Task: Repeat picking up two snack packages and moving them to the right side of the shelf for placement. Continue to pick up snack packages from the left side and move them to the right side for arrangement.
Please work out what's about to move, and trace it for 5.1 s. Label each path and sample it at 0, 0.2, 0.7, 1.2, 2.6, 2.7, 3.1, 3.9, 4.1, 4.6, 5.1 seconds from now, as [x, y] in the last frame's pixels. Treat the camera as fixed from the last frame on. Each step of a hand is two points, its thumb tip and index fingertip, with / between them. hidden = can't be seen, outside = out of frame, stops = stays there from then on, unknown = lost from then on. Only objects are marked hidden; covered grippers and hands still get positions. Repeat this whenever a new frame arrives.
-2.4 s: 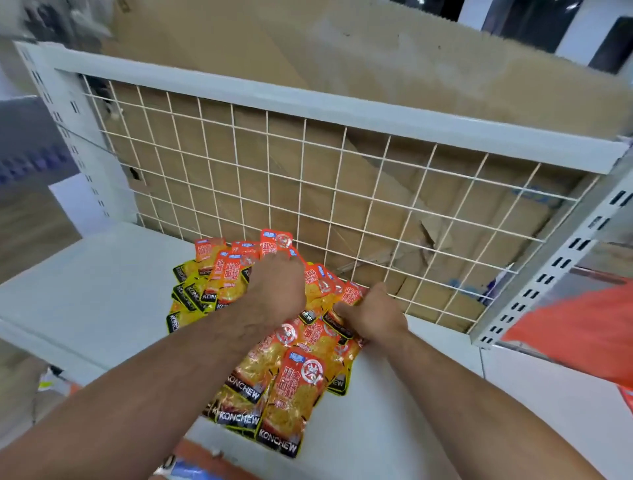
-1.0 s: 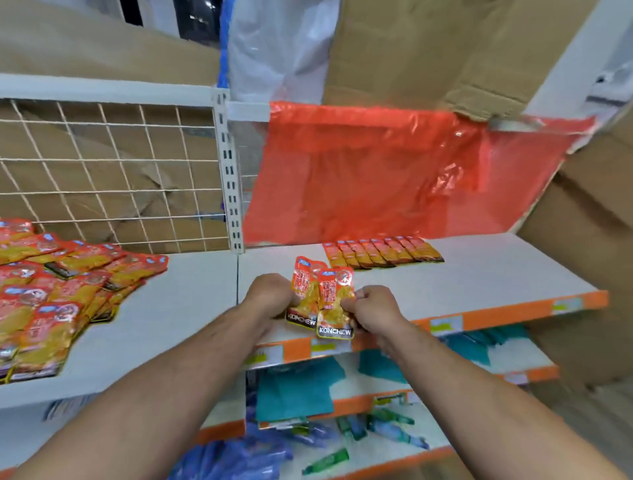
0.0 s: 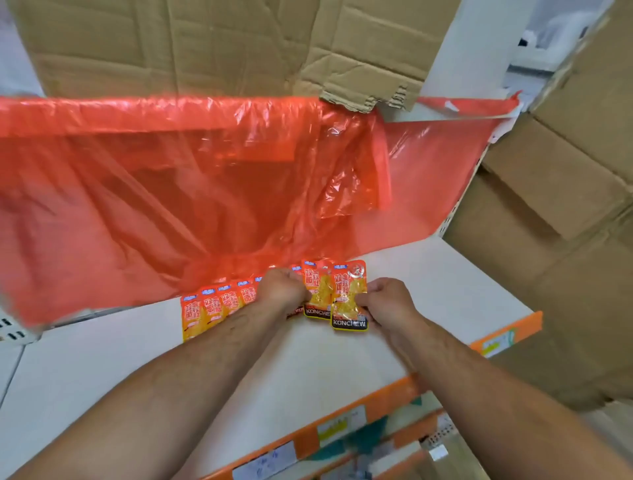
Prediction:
red and yellow snack packet: [318, 291] [326, 284] [330, 283] [330, 283] hidden hidden [339, 272] stops
red and yellow snack packet: [349, 295] [356, 286] [364, 277] [356, 279] hidden hidden [357, 271] stops
left hand: [307, 297]/[300, 291] [320, 286]/[315, 284] [333, 281]/[328, 281] [336, 274]/[328, 275] [330, 292]/[304, 270] [329, 299]/[296, 279] [229, 382]/[187, 360] outside outside outside outside
right hand: [358, 304]/[366, 301] [366, 291]/[372, 288] [380, 273]/[382, 268] [376, 277]/[378, 272] [346, 286]/[334, 263] [342, 294]/[328, 269] [260, 370]/[239, 328] outside outside outside outside

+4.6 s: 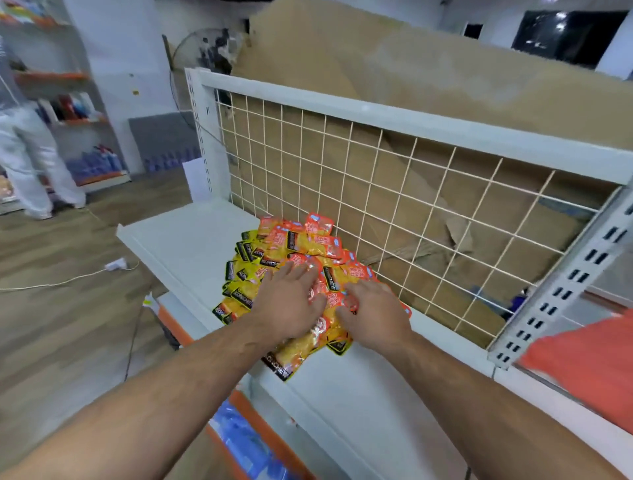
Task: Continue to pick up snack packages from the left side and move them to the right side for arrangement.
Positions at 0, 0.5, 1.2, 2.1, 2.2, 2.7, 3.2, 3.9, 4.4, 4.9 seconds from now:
red and yellow snack packet: hidden [323, 243] [329, 234] [500, 458] outside outside outside outside outside outside
red and yellow snack packet: hidden [333, 261] [343, 255] outside outside outside hidden hidden hidden hidden
left hand: [323, 291]/[318, 261] [308, 246]/[312, 231] [316, 230]/[322, 223] [472, 450]/[486, 441] outside outside outside outside outside outside
right hand: [336, 305]/[346, 288] [335, 260]/[370, 269] [364, 266]/[368, 271] outside outside outside unknown

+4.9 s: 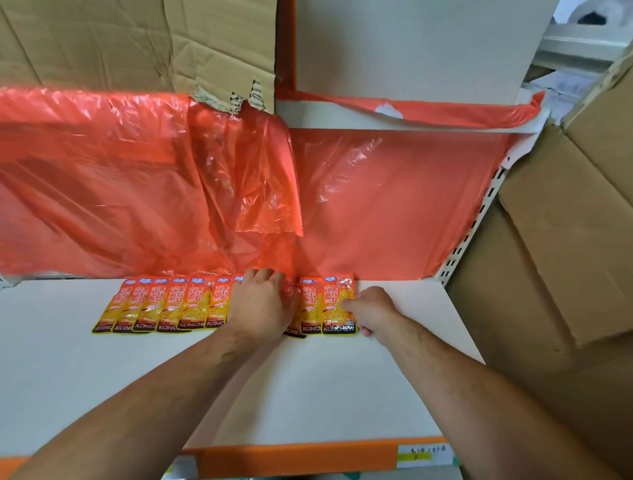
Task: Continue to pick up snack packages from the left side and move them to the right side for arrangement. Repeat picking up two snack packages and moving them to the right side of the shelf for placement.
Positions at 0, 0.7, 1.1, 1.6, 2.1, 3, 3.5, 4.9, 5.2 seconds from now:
left hand: [292, 293]/[280, 287] [290, 324]/[295, 302] [297, 318]/[288, 310] [291, 307]/[290, 280] [207, 339]/[194, 303] outside outside outside outside
right hand: [344, 304]/[355, 310] [333, 300]/[345, 303] [333, 300]/[347, 301] [328, 293]/[339, 288] [232, 342]/[242, 298] outside outside outside outside

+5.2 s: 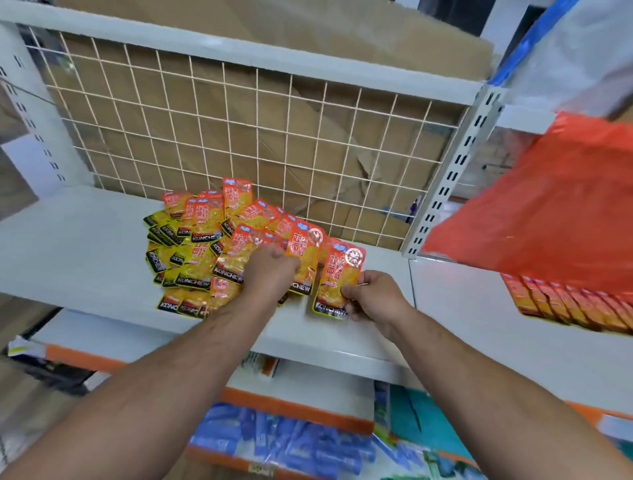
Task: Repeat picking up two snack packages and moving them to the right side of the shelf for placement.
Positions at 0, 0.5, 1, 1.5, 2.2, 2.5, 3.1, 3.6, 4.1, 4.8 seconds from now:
red and yellow snack packet: [304, 257] [452, 313] [625, 356] outside outside outside outside outside stops
red and yellow snack packet: [338, 278] [492, 331] outside outside outside outside outside outside outside outside
left hand: [295, 264]/[286, 261] [458, 332]/[455, 321] outside outside outside outside outside outside outside outside
right hand: [342, 291]/[347, 287] [496, 341]/[534, 352] outside outside outside outside outside outside outside outside

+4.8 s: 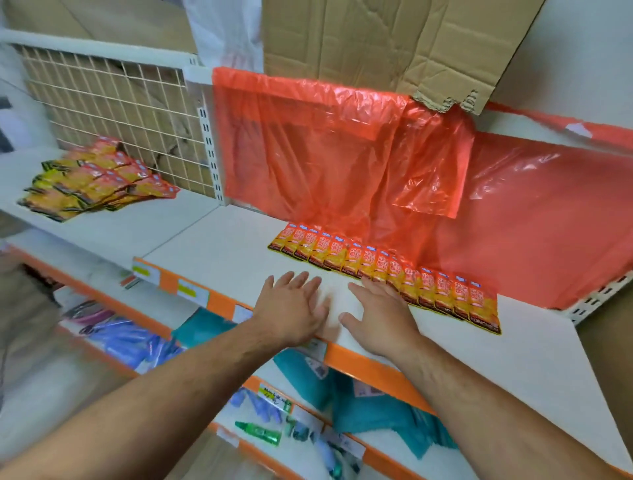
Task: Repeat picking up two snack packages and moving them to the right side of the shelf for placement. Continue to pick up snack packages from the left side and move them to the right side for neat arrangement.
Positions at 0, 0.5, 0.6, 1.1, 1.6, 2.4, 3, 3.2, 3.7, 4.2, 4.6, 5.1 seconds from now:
red and yellow snack packet: hidden hidden hidden hidden hidden [67, 173] [95, 184] [105, 196] [176, 265] [297, 296] [387, 289] [460, 299]
red and yellow snack packet: hidden hidden hidden hidden [65, 181] [75, 179] [89, 182] [103, 198] [166, 273] [296, 313] [394, 305] [482, 314]
left hand: [328, 299]/[320, 271] [215, 298]/[208, 272] [174, 290]/[168, 265] [47, 252]/[47, 233] [49, 204]/[46, 192] [60, 176]/[52, 169] [93, 185]/[90, 179] [105, 201]/[96, 192] [170, 264]/[167, 259] [292, 297]/[286, 288] [381, 294]/[375, 279] [456, 305]/[449, 294]
right hand: [340, 310]/[350, 278] [233, 306]/[242, 274] [192, 296]/[202, 265] [64, 253]/[80, 229] [69, 202]/[89, 200] [83, 189]/[107, 176] [117, 196]/[108, 192] [130, 212]/[122, 210] [196, 283]/[190, 291] [317, 327]/[314, 339] [413, 320]/[414, 330] [493, 325]/[498, 332]

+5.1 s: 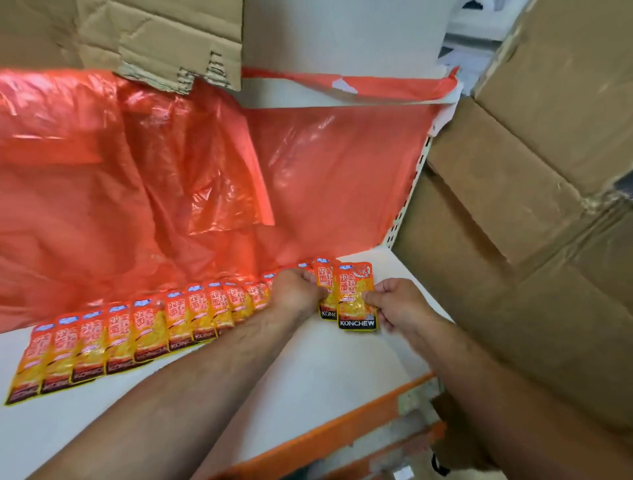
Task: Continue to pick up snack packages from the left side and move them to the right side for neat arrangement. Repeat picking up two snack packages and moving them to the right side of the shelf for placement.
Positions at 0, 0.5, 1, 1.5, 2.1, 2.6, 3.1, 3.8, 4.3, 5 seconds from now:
red and yellow snack packet: [327, 288] [347, 276] [350, 274] hidden hidden hidden hidden hidden hidden hidden
red and yellow snack packet: [355, 296] [383, 271] [387, 269] [370, 267] [370, 266] [372, 270] [372, 270] hidden hidden hidden
left hand: [326, 294]/[316, 291] [341, 277]/[335, 284] [341, 275]/[333, 274] [323, 262]/[313, 254] [316, 275]/[304, 270] [321, 302]/[303, 292] [207, 395]/[177, 353] outside unknown
right hand: [363, 294]/[371, 300] [381, 271]/[388, 271] [382, 269]/[390, 272] [367, 267]/[378, 271] [373, 264]/[373, 262] [360, 261]/[362, 257] [244, 360]/[243, 317] outside outside outside

